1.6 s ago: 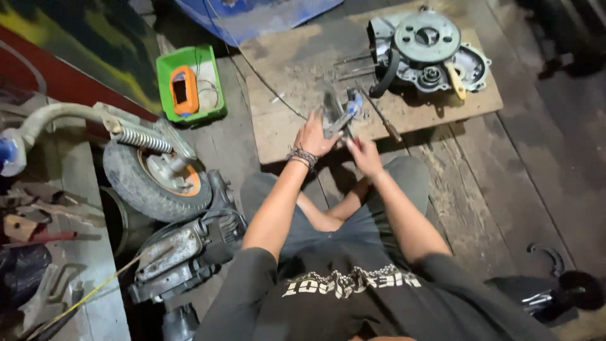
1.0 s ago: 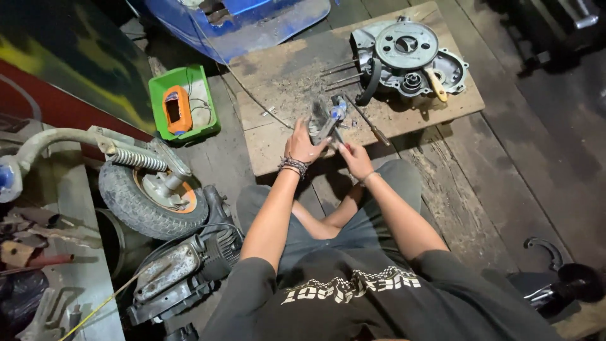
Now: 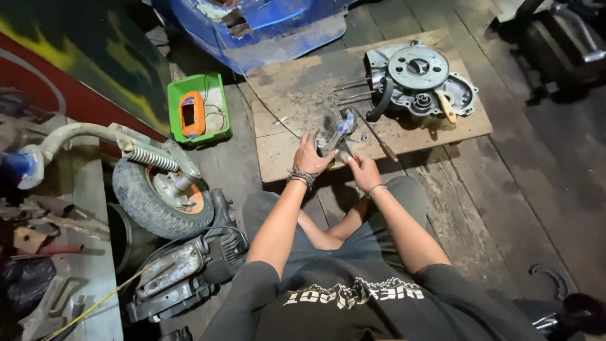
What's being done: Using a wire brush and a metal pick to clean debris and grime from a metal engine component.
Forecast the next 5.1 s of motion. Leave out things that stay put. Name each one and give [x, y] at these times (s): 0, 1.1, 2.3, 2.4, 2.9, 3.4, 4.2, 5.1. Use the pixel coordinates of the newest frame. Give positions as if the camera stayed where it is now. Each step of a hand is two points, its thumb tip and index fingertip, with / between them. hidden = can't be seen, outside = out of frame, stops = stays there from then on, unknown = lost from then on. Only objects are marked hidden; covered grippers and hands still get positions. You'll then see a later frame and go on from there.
wire brush with red handle: [342, 144] [352, 161] [348, 158] [340, 140] [345, 147] [350, 146] [349, 153] [348, 155]
right hand: [349, 160]/[355, 170] [358, 174]/[365, 184] [354, 169]/[364, 178] [348, 157]/[356, 165] [350, 159]/[357, 167] [354, 162]/[363, 169] [351, 169]/[357, 169] [353, 172]/[360, 175]

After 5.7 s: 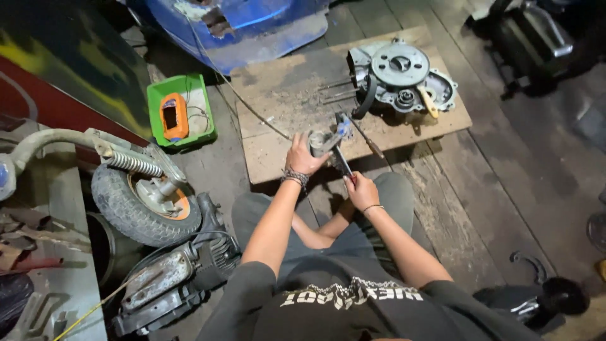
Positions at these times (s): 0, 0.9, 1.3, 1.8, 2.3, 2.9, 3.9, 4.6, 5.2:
wire brush with red handle: [343, 164] [337, 152] [338, 145] [338, 148] [336, 148] [341, 158] [340, 157] [329, 140] [338, 152]
right hand: [344, 177]/[351, 181] [340, 168]/[348, 171] [339, 161]/[349, 168] [337, 165]/[346, 171] [339, 164]/[347, 167] [343, 174]/[350, 177] [343, 171]/[350, 174] [333, 159]/[342, 164] [339, 168]/[346, 172]

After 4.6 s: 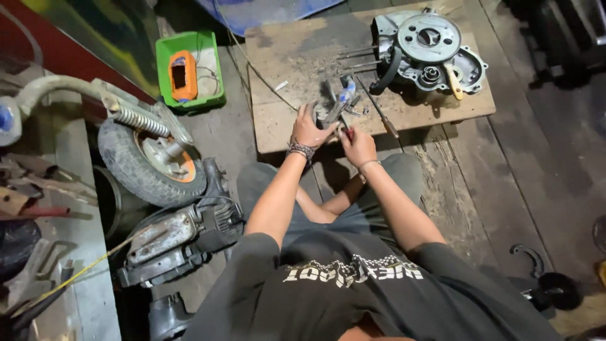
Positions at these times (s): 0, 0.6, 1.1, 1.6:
wire brush with red handle: [338, 115] [346, 128] [339, 126] [340, 129]
right hand: [340, 135]/[349, 141] [345, 145]/[353, 150] [341, 146]/[347, 149] [339, 149]/[344, 152]

